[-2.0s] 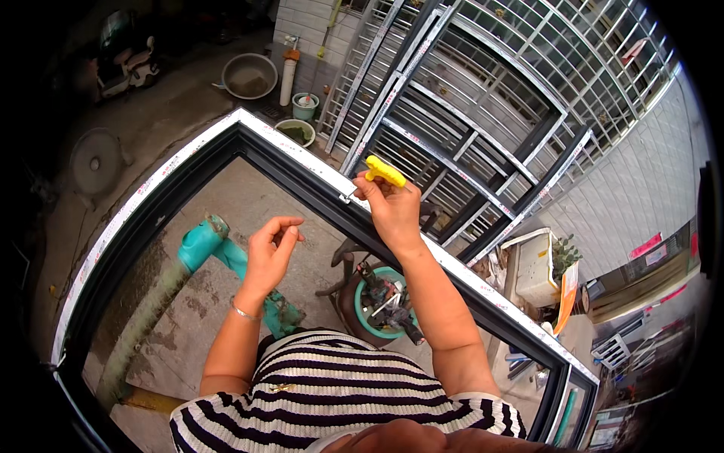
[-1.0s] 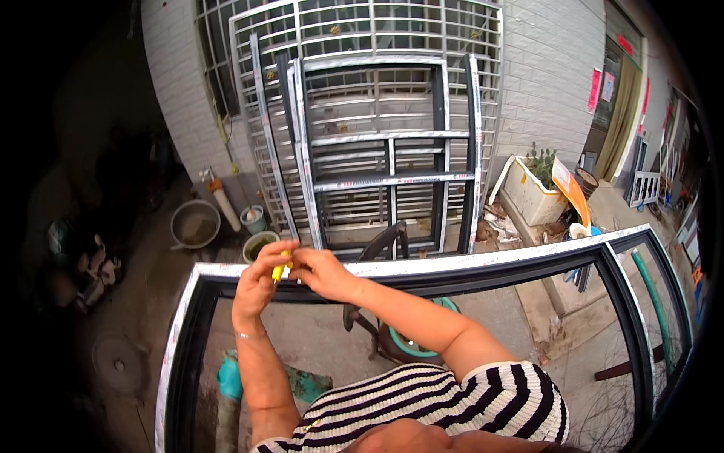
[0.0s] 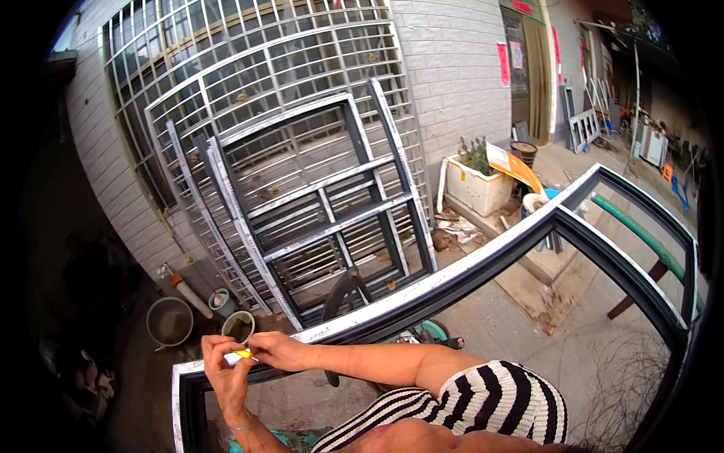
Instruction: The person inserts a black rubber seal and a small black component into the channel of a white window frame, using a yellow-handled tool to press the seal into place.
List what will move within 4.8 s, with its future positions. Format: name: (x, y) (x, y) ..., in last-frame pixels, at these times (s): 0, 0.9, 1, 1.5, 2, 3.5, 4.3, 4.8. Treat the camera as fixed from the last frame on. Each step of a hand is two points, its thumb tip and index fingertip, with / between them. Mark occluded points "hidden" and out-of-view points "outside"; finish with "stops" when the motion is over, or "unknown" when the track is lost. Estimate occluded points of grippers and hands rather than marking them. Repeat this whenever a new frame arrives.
left hand: (257, 356)/(240, 350) (258, 344)/(225, 339) (265, 338)/(230, 337) (259, 340)/(245, 352) (245, 340)/(224, 343) (237, 348)/(240, 349) (275, 361)/(256, 341) (266, 361)/(250, 346)
right hand: (255, 360)/(255, 350) (257, 358)/(251, 352) (259, 362)/(253, 356) (260, 357)/(257, 351) (260, 356)/(258, 352) (227, 343)/(234, 326) (218, 345)/(246, 363) (218, 359)/(238, 368)

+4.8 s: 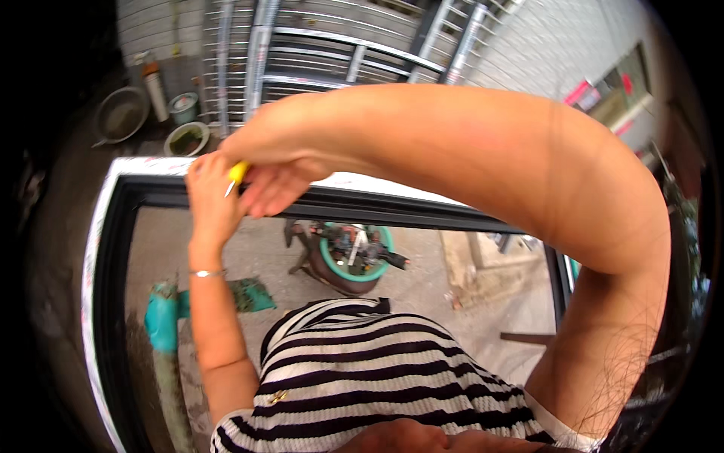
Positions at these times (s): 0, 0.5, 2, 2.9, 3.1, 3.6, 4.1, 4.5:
yellow T-handle hex key: (238, 173) hidden (249, 142) (260, 159) (260, 149) (252, 156) (221, 155) (221, 152)
left hand: (250, 188)/(241, 160) (260, 191)/(246, 162) (268, 194)/(250, 157) (272, 195)/(250, 162) (270, 193)/(251, 156) (271, 195)/(252, 158) (230, 189)/(221, 167) (238, 183)/(225, 160)
right hand: (213, 162)/(233, 187) (284, 155)/(281, 153) (259, 168)/(284, 170) (272, 151)/(279, 139) (262, 171)/(273, 140) (272, 171)/(234, 171) (231, 187)/(244, 166) (237, 171)/(242, 166)

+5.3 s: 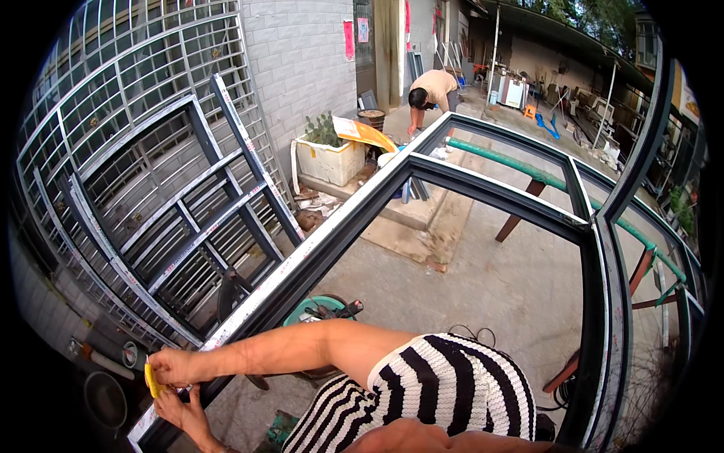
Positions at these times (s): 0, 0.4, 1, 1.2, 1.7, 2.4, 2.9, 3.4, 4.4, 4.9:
yellow T-handle hex key: (152, 381) (150, 378) (152, 393) (158, 404) (160, 407) (153, 400) stops
left hand: (193, 386)/(167, 385) (187, 394)/(167, 385) (195, 389)/(174, 381) (198, 392)/(177, 384) (198, 395)/(178, 387) (202, 397)/(181, 391) (201, 398)/(183, 393) (199, 403)/(185, 398) (200, 402)/(183, 396) (198, 403)/(188, 400)
right hand: (154, 380)/(150, 381) (161, 398)/(158, 387) (156, 402)/(153, 395) (163, 413)/(159, 406) (164, 408)/(160, 394) (167, 411)/(164, 401) (172, 405)/(169, 399) (179, 403)/(173, 399) (177, 399)/(171, 396) (175, 393)/(176, 393)

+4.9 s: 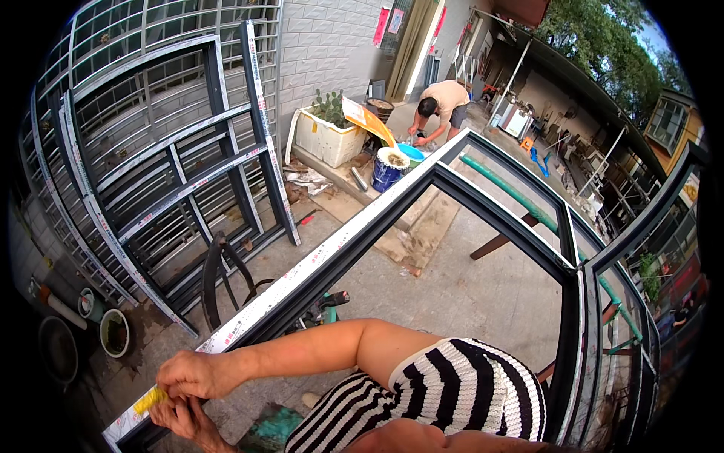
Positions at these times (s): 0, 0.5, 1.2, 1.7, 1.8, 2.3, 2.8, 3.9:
yellow T-handle hex key: (150, 400) (164, 363) (390, 280) (405, 271) (406, 272) (409, 262) (433, 260) (447, 249)
small silver metal lock block: hidden hidden (360, 328) (373, 309) (370, 309) hidden hidden (403, 273)
left hand: (187, 393)/(175, 390) (225, 415)/(204, 400) (360, 330)/(362, 331) (377, 309)/(378, 315) (378, 309)/(377, 314) (375, 297)/(373, 303) (400, 282)/(394, 287) (396, 276)/(394, 276)
right hand: (173, 392)/(172, 390) (191, 379)/(198, 389) (382, 294)/(376, 301) (396, 280)/(392, 287) (396, 280)/(392, 287) (401, 266)/(394, 274) (422, 262)/(413, 269) (435, 253)/(428, 259)

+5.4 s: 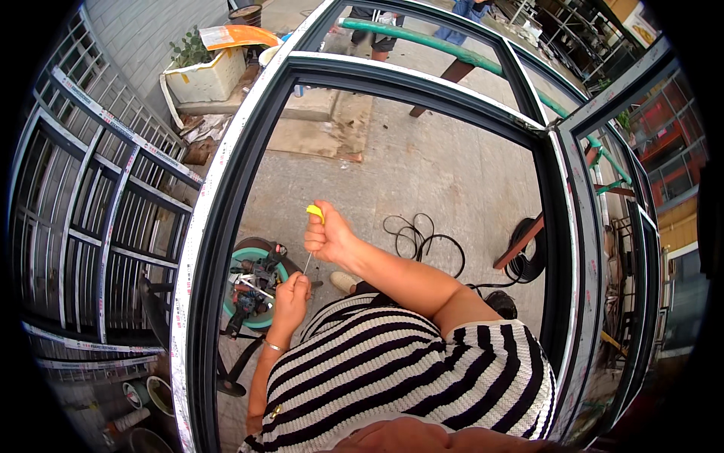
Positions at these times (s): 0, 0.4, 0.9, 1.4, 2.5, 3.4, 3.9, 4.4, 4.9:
yellow T-handle hex key: (316, 214) (324, 215) (324, 225) (317, 222) (318, 203) (324, 196) (315, 213) (317, 231) (319, 209)
small silver metal lock block: (302, 279) (305, 284) (309, 291) (306, 296) (297, 278) (303, 271) (303, 286) (305, 281) (306, 276)
left hand: (305, 276)/(305, 290) (306, 276)/(312, 290) (317, 285)/(314, 287) (306, 280)/(311, 300) (290, 277)/(303, 296) (311, 285)/(307, 272) (315, 275)/(317, 281) (318, 288)/(317, 293) (302, 275)/(304, 266)
right hand: (316, 201)/(321, 220) (326, 202)/(329, 226) (326, 213)/(329, 230) (317, 209)/(322, 230) (321, 191)/(327, 217) (326, 184)/(334, 208) (318, 198)/(325, 225) (317, 219)/(323, 237) (323, 195)/(329, 221)

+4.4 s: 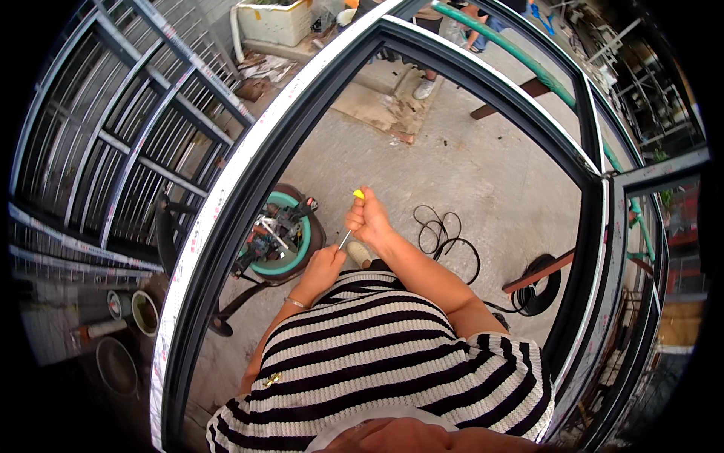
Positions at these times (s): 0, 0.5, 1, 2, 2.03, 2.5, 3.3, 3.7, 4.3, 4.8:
yellow T-handle hex key: (359, 196) (371, 174) (359, 183) (360, 215) (351, 218) (293, 245) (323, 238) (328, 227) (388, 173) (429, 230)
left hand: (342, 253)/(339, 257) (332, 235)/(335, 226) (343, 237)/(344, 250) (353, 256)/(356, 267) (350, 257)/(353, 269) (307, 279)/(314, 293) (328, 275)/(331, 288) (328, 270)/(329, 284) (305, 284)/(307, 289) (288, 273)/(280, 276)
right hand: (362, 184)/(363, 204) (378, 162)/(377, 190) (365, 172)/(364, 193) (357, 204)/(355, 215) (349, 206)/(348, 218) (291, 235)/(293, 245) (321, 229)/(328, 235) (325, 219)/(328, 229) (390, 161)/(388, 173) (430, 221)/(429, 230)

